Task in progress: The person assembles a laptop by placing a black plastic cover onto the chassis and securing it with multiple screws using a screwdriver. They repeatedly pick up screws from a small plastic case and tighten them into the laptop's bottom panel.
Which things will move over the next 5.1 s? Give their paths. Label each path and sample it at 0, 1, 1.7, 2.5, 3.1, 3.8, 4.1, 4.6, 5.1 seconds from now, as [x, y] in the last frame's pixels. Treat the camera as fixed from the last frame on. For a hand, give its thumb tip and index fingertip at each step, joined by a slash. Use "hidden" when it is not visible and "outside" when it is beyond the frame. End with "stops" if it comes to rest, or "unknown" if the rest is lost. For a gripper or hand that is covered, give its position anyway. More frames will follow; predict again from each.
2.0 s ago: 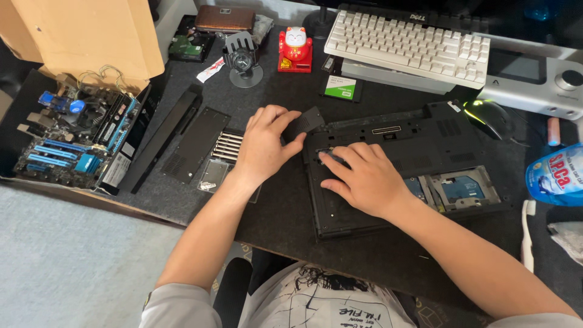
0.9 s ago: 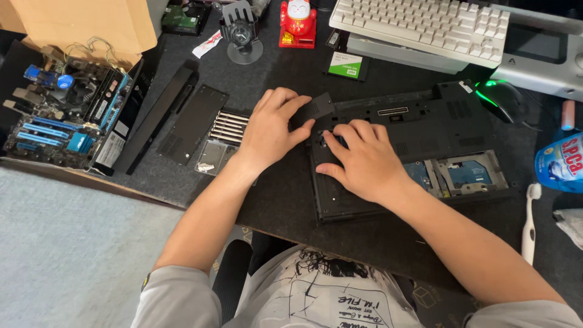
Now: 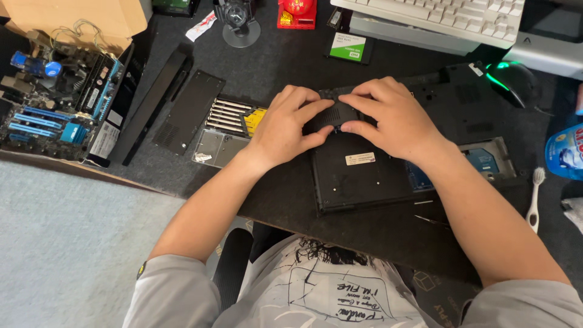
small black vented plastic cover: [333, 114] [344, 121] [343, 122] [342, 123] [342, 122] [345, 123] [350, 123] [359, 124] [350, 121]
left hand: [330, 127]/[329, 104] [288, 81]/[292, 84] [303, 94]/[307, 96] [314, 111]/[317, 106] [313, 111]/[315, 102] [342, 151]/[345, 123] [348, 158]/[344, 126] [371, 180]/[355, 124] [395, 210]/[358, 135]
right hand: [344, 125]/[347, 101] [360, 130]/[353, 108] [360, 131]/[353, 107] [358, 130]/[353, 109] [358, 129]/[354, 109] [356, 131]/[353, 113] [361, 129]/[357, 110] [370, 107]/[363, 98] [372, 105]/[365, 98]

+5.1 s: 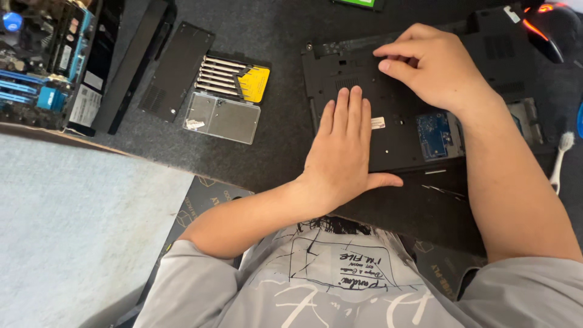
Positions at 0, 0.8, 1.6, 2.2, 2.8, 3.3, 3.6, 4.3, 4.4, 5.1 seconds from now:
large silver precision screwdriver: [225, 63] [225, 63] [247, 67] [302, 23] [433, 17] [390, 47] [395, 43] [386, 57] [387, 58] [389, 52]
left hand: [403, 183]/[366, 99] [232, 88]/[226, 84] [255, 69]/[255, 66] [304, 19]/[302, 27] [380, 53]/[379, 55] [371, 110]/[374, 73] [365, 107]/[367, 80] [367, 107]/[371, 72] [367, 107]/[374, 72] [376, 77]/[375, 67]
right hand: [384, 63]/[376, 55] [386, 57]/[379, 47] [384, 57]/[378, 45] [390, 34]/[380, 13] [418, 12]/[424, 14] [373, 48]/[384, 54] [378, 46]/[387, 53] [359, 67]/[400, 65] [358, 60]/[405, 67] [364, 60]/[395, 59]

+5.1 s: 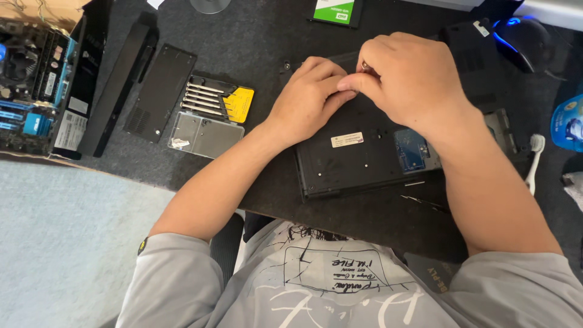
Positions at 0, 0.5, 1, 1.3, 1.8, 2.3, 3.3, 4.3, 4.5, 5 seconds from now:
large silver precision screwdriver: [363, 70] [356, 79] [360, 73] [360, 74] [363, 75] [368, 72] [363, 76] [362, 78] [360, 76] [350, 77]
left hand: [354, 94]/[353, 84] [355, 95]/[352, 91] [312, 63]/[332, 61] [315, 64]/[334, 63] [315, 67]/[335, 67] [319, 67]/[336, 68] [327, 75]/[340, 75] [327, 77]/[339, 77] [328, 76]/[342, 76] [345, 88]/[345, 84]
right hand: [341, 78]/[371, 76] [352, 84]/[361, 79] [349, 87]/[358, 68] [346, 80]/[352, 70] [357, 81]/[344, 72] [343, 79]/[367, 75] [360, 82]/[343, 73] [355, 83]/[342, 75] [347, 90]/[344, 66] [346, 63]/[349, 61]

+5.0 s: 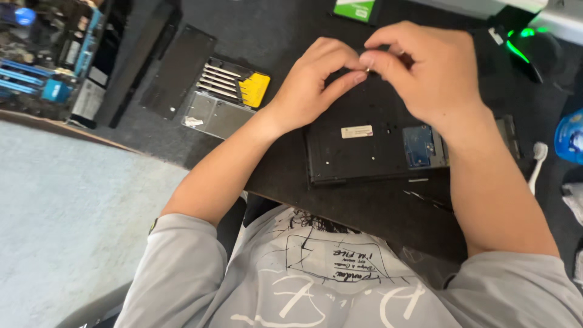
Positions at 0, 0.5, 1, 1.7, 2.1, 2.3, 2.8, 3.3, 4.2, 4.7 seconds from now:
large silver precision screwdriver: [369, 67] [247, 70] [243, 72] [236, 72] [228, 70] [232, 68] [232, 73] [230, 67] stops
thin silver precision screwdriver: [219, 84] [219, 84] [219, 84] [219, 84] [219, 84] [219, 84] [219, 84] [225, 90] [315, 56] [396, 25]
left hand: [364, 76]/[364, 73] [226, 40]/[229, 30] [236, 63]/[243, 74] [230, 66]/[232, 64] [216, 60]/[221, 56] [208, 70]/[217, 62] [213, 80]/[231, 65] [221, 89]/[228, 73] [256, 47]/[253, 56] [347, 31]/[350, 33]
right hand: [366, 53]/[370, 52] [348, 78]/[345, 70] [360, 75]/[355, 66] [357, 81]/[355, 74] [358, 80]/[357, 73] [357, 82]/[355, 75] [357, 83]/[355, 77] [359, 84]/[356, 77] [374, 60]/[370, 49] [401, 28]/[398, 30]

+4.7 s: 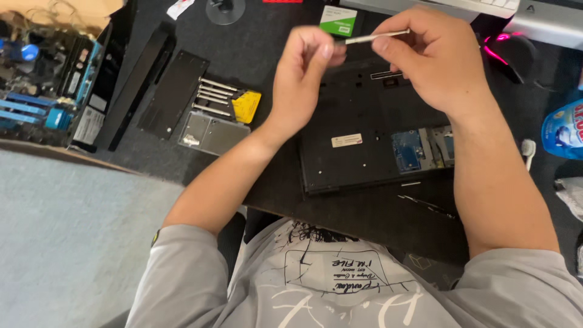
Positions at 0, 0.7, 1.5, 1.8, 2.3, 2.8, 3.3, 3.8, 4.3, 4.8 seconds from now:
thin silver precision screwdriver: [372, 37] [365, 73] [364, 77] [363, 77] [362, 77] [363, 77] [366, 77] [369, 77] [361, 73] [227, 92]
left hand: [327, 45]/[331, 47] [341, 98]/[345, 88] [342, 98]/[345, 87] [342, 98]/[345, 87] [342, 98]/[345, 87] [342, 98]/[345, 87] [342, 98]/[345, 87] [342, 98]/[346, 87] [333, 83]/[332, 82] [219, 69]/[225, 60]
right hand: [378, 39]/[376, 41] [359, 77]/[364, 80] [358, 81]/[365, 84] [357, 83]/[364, 85] [355, 83]/[366, 85] [353, 81]/[368, 85] [358, 83]/[363, 86] [364, 82]/[362, 88] [352, 74]/[356, 75] [330, 91]/[326, 84]

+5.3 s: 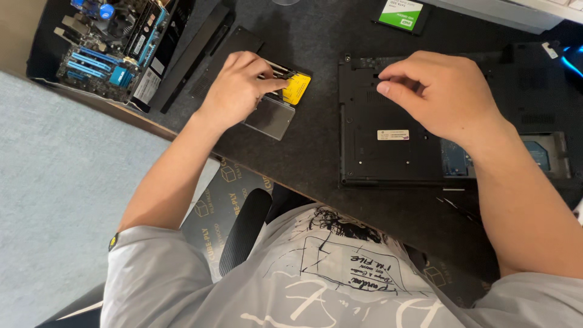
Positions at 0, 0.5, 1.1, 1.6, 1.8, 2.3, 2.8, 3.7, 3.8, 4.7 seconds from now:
medium silver precision screwdriver: [277, 75] [277, 75] [267, 70] [270, 71] [273, 60] [424, 17] [415, 66] [434, 70] stops
left hand: [266, 86]/[287, 81] [266, 83]/[268, 79] [268, 76]/[263, 63] [267, 66]/[268, 71] [267, 56]/[268, 59] [416, 37]/[410, 40] [284, 76]/[279, 53] [274, 84]/[273, 65] [275, 84]/[274, 67] [288, 85]/[286, 64]
right hand: [384, 85]/[381, 82] [384, 87]/[381, 83] [390, 83]/[386, 81] [391, 83]/[387, 81] [392, 80]/[388, 78] [413, 44]/[412, 17] [419, 63]/[414, 61] [434, 71]/[425, 75] [434, 73]/[426, 78] [437, 74]/[429, 80]

